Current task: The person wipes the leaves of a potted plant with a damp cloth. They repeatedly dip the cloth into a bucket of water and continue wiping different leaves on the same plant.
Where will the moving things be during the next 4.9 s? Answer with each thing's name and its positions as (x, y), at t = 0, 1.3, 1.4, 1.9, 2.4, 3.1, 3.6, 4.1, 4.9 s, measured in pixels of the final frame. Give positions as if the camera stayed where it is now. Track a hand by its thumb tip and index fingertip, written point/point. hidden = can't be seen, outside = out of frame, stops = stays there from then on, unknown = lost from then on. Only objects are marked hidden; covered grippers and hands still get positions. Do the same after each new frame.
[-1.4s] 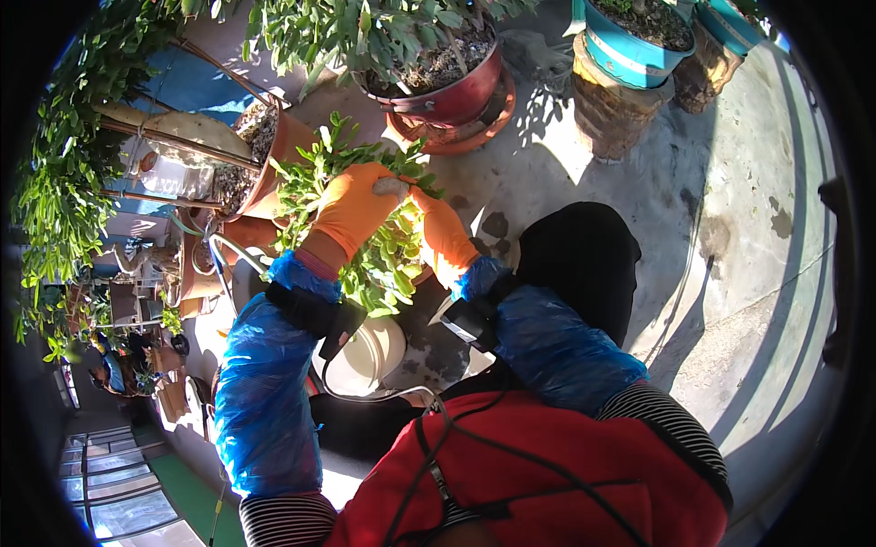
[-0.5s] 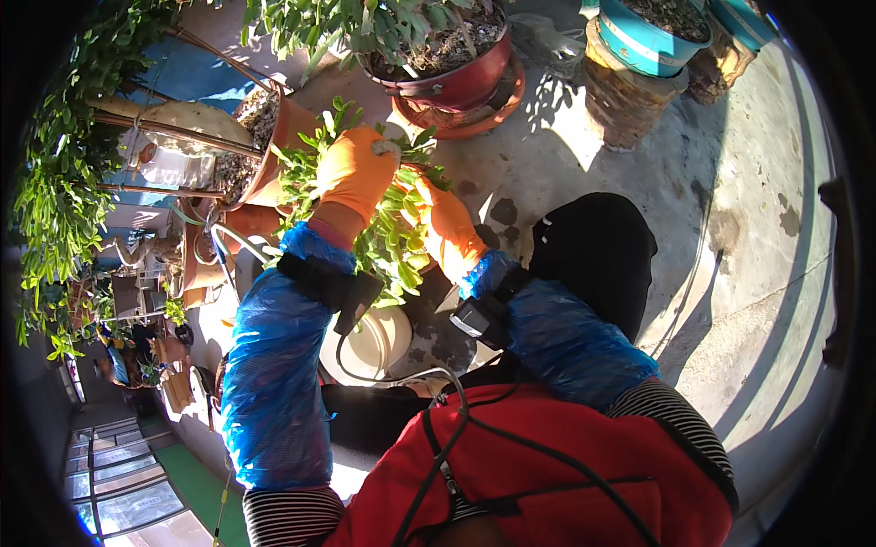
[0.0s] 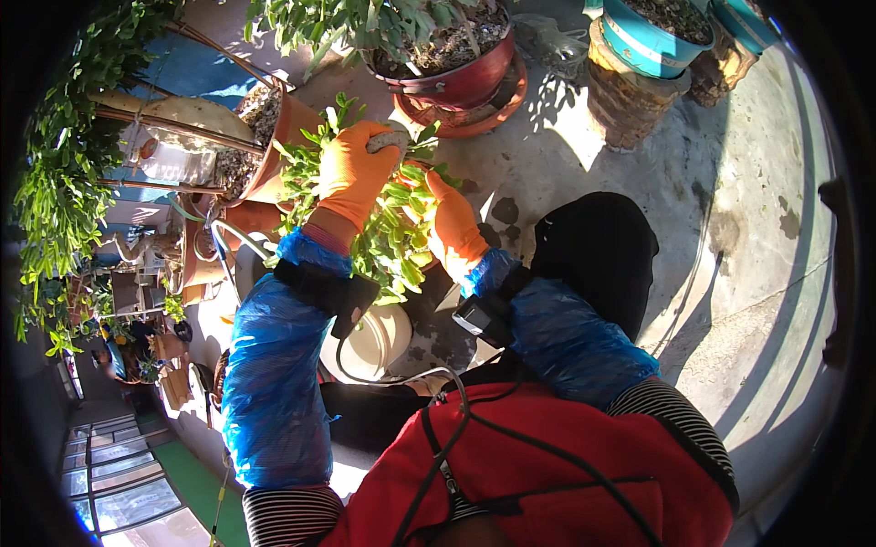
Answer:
small grey-white cloth: (387, 141) (412, 196) (419, 201) (374, 184) (437, 231) (372, 273) (376, 205) (385, 208) (383, 206)
left hand: (394, 150)/(391, 137) (419, 208)/(410, 183) (426, 212)/(420, 187) (384, 194)/(370, 173) (436, 253)/(439, 219) (366, 287)/(357, 260) (376, 217)/(366, 190) (386, 222)/(381, 192) (389, 223)/(372, 189)
right hand: (428, 172)/(403, 168) (467, 159)/(409, 161) (471, 158)/(412, 164) (466, 164)/(417, 170) (469, 165)/(414, 177) (442, 177)/(420, 183) (428, 189)/(414, 188) (426, 191)/(407, 190) (423, 202)/(406, 183)

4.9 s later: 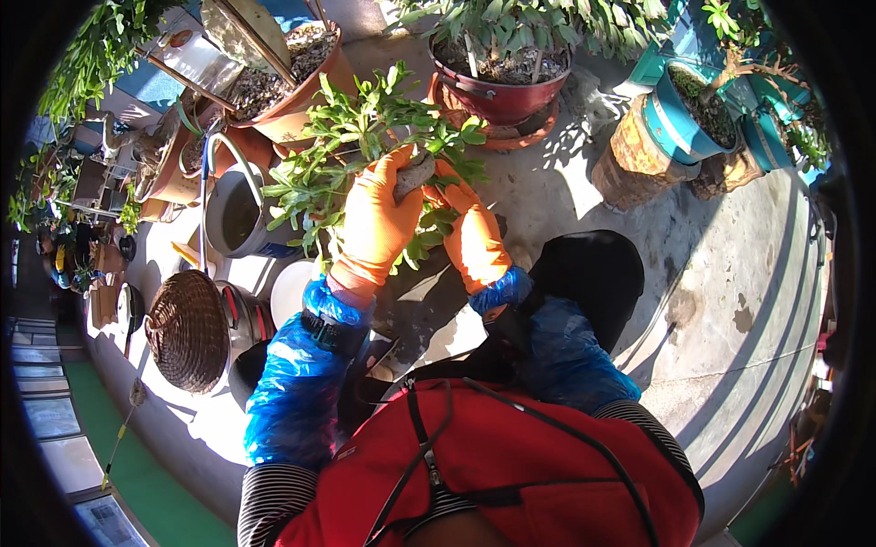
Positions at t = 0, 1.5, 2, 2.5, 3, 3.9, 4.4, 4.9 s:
small grey-white cloth: (415, 174) (439, 215) (422, 194) (405, 173) (419, 189) (420, 191) (402, 187) (416, 206)
left hand: (414, 192)/(411, 154) (423, 227)/(441, 198) (437, 224)/(445, 201) (403, 184)/(407, 149) (406, 203)/(420, 172) (404, 193)/(425, 148) (401, 194)/(405, 139) (409, 219)/(421, 169)
right hand: (447, 186)/(435, 163) (456, 184)/(440, 168) (460, 178)/(436, 165) (477, 169)/(437, 166) (477, 169)/(436, 171) (483, 171)/(436, 171) stops

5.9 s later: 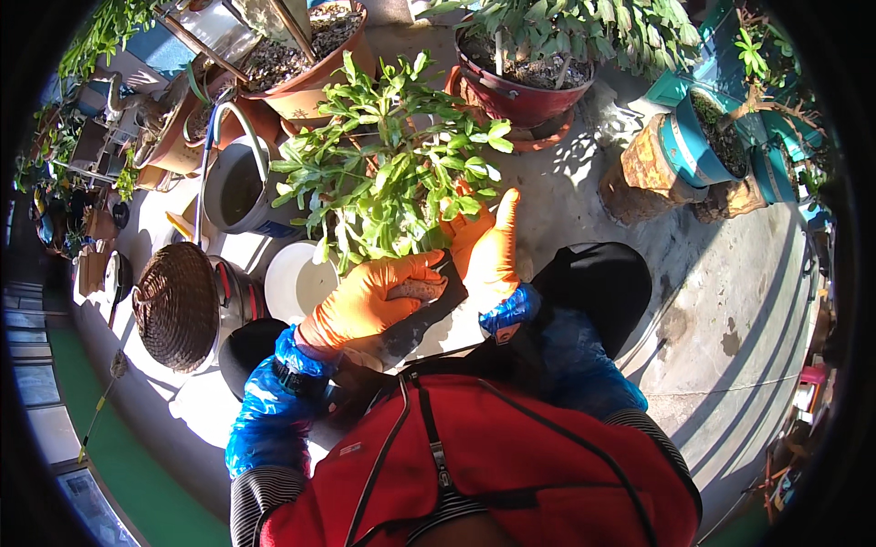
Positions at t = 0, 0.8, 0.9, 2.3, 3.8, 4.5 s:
small grey-white cloth: (416, 290) (341, 281) (342, 283) (353, 285) hidden hidden
left hand: (412, 309)/(438, 257) (326, 293)/(331, 246) (328, 294)/(331, 249) (357, 289)/(349, 287) (341, 290)/(337, 287) (337, 267)/(331, 272)
right hand: (517, 192)/(457, 182) (376, 254)/(368, 232) (369, 263)/(363, 240) (414, 328)/(417, 304) (411, 311)/(422, 287) (405, 325)/(412, 307)

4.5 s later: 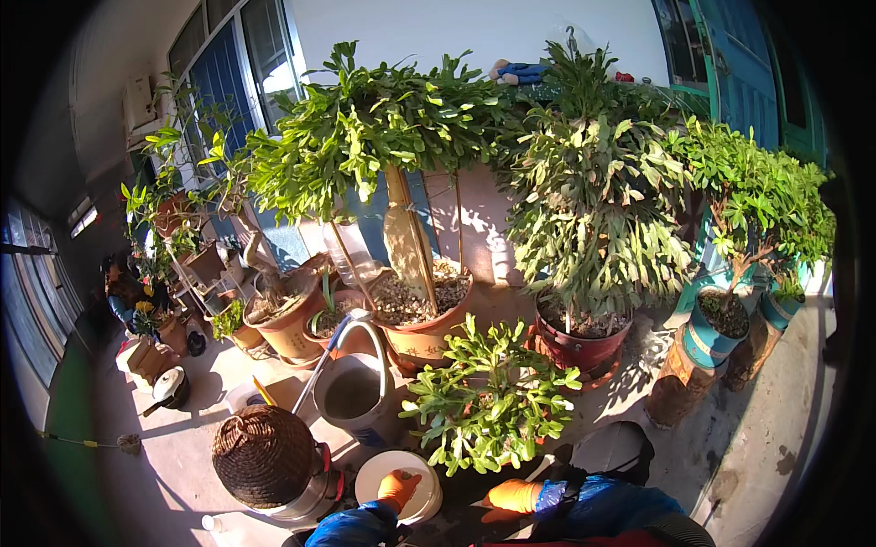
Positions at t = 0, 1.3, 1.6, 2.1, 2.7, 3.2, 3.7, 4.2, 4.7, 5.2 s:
small grey-white cloth: hidden hidden (374, 452) (425, 468) (434, 463) (432, 462) (437, 458) (430, 459) (441, 466) (447, 466)
left hand: (420, 478)/(411, 482) (375, 446)/(373, 454) (384, 468)/(373, 436) (414, 488)/(430, 451) (428, 464)/(443, 450) (428, 453)/(439, 446) (429, 454)/(435, 454) (418, 451)/(430, 444) (441, 468)/(444, 447) (449, 480)/(451, 464)
right hand: (483, 523)/(488, 512) (476, 524)/(487, 512) (480, 528)/(495, 516) (431, 487)/(431, 481) (448, 462)/(451, 446) (451, 455)/(447, 435) (459, 438)/(458, 427) (440, 472)/(439, 445) (443, 473)/(436, 466) (453, 467)/(444, 470)

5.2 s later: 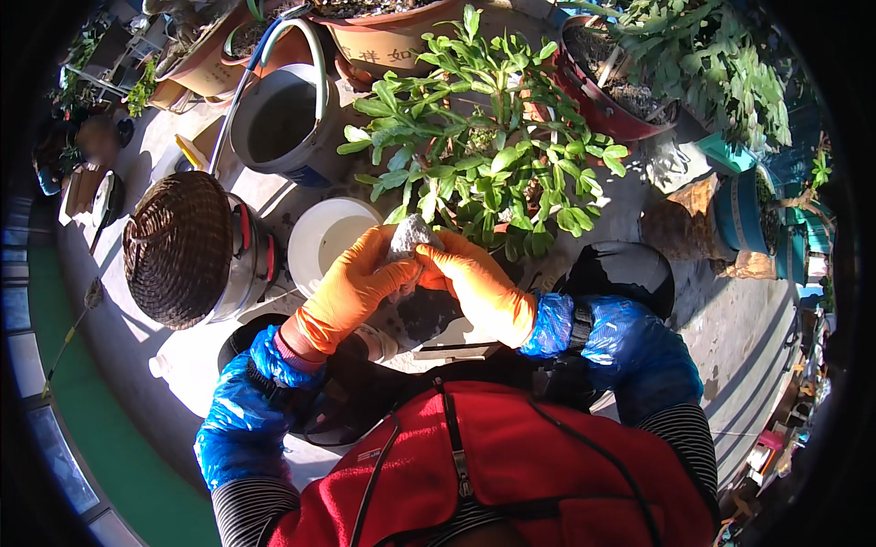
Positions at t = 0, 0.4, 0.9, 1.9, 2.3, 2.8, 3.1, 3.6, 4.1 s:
small grey-white cloth: (409, 243) (379, 204) (445, 251) (419, 225) (449, 290) (417, 208) (447, 220) (458, 288) (430, 208)
left hand: (413, 271)/(415, 239) (391, 222)/(375, 184) (435, 255)/(449, 219) (419, 241)/(432, 203) (439, 299)/(459, 262) (422, 225)/(414, 179) (441, 237)/(452, 195) (449, 303)/(475, 268) (426, 226)/(425, 185)
right hand: (419, 246)/(404, 246) (444, 252)/(443, 250) (469, 247)/(462, 236) (486, 227)/(445, 226) (498, 226)/(435, 237) (493, 236)/(483, 216) (512, 216)/(477, 203) (527, 216)/(489, 206) (518, 213)/(494, 202)

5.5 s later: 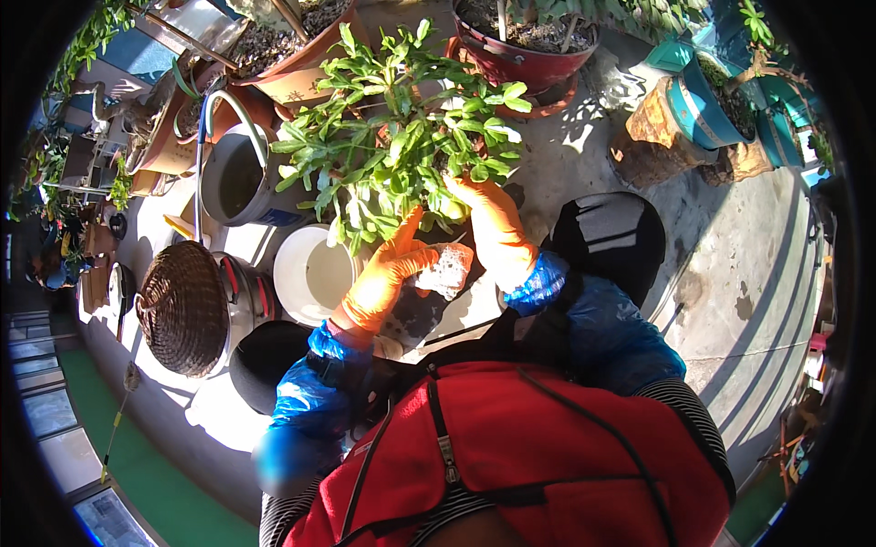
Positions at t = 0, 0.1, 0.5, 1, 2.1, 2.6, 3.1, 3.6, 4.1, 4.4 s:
small grey-white cloth: (445, 269) (443, 260) (431, 249) (378, 225) (409, 251) (396, 301) (435, 153) (411, 225) (420, 180) (394, 215)
left hand: (431, 253)/(426, 215) (428, 241)/(429, 217) (408, 231)/(423, 218) (344, 212)/(375, 201) (390, 235)/(400, 222) (395, 289)/(412, 265) (421, 170)/(430, 132) (403, 233)/(417, 195) (412, 203)/(412, 163) (397, 230)/(395, 190)
right hand: (454, 178)/(444, 177) (456, 176)/(448, 181) (484, 155)/(463, 152) (451, 190)/(441, 150) (472, 145)/(446, 150) (441, 178)/(425, 179) (453, 155)/(425, 160) (453, 156)/(404, 174) (466, 154)/(407, 173) (471, 156)/(415, 172)

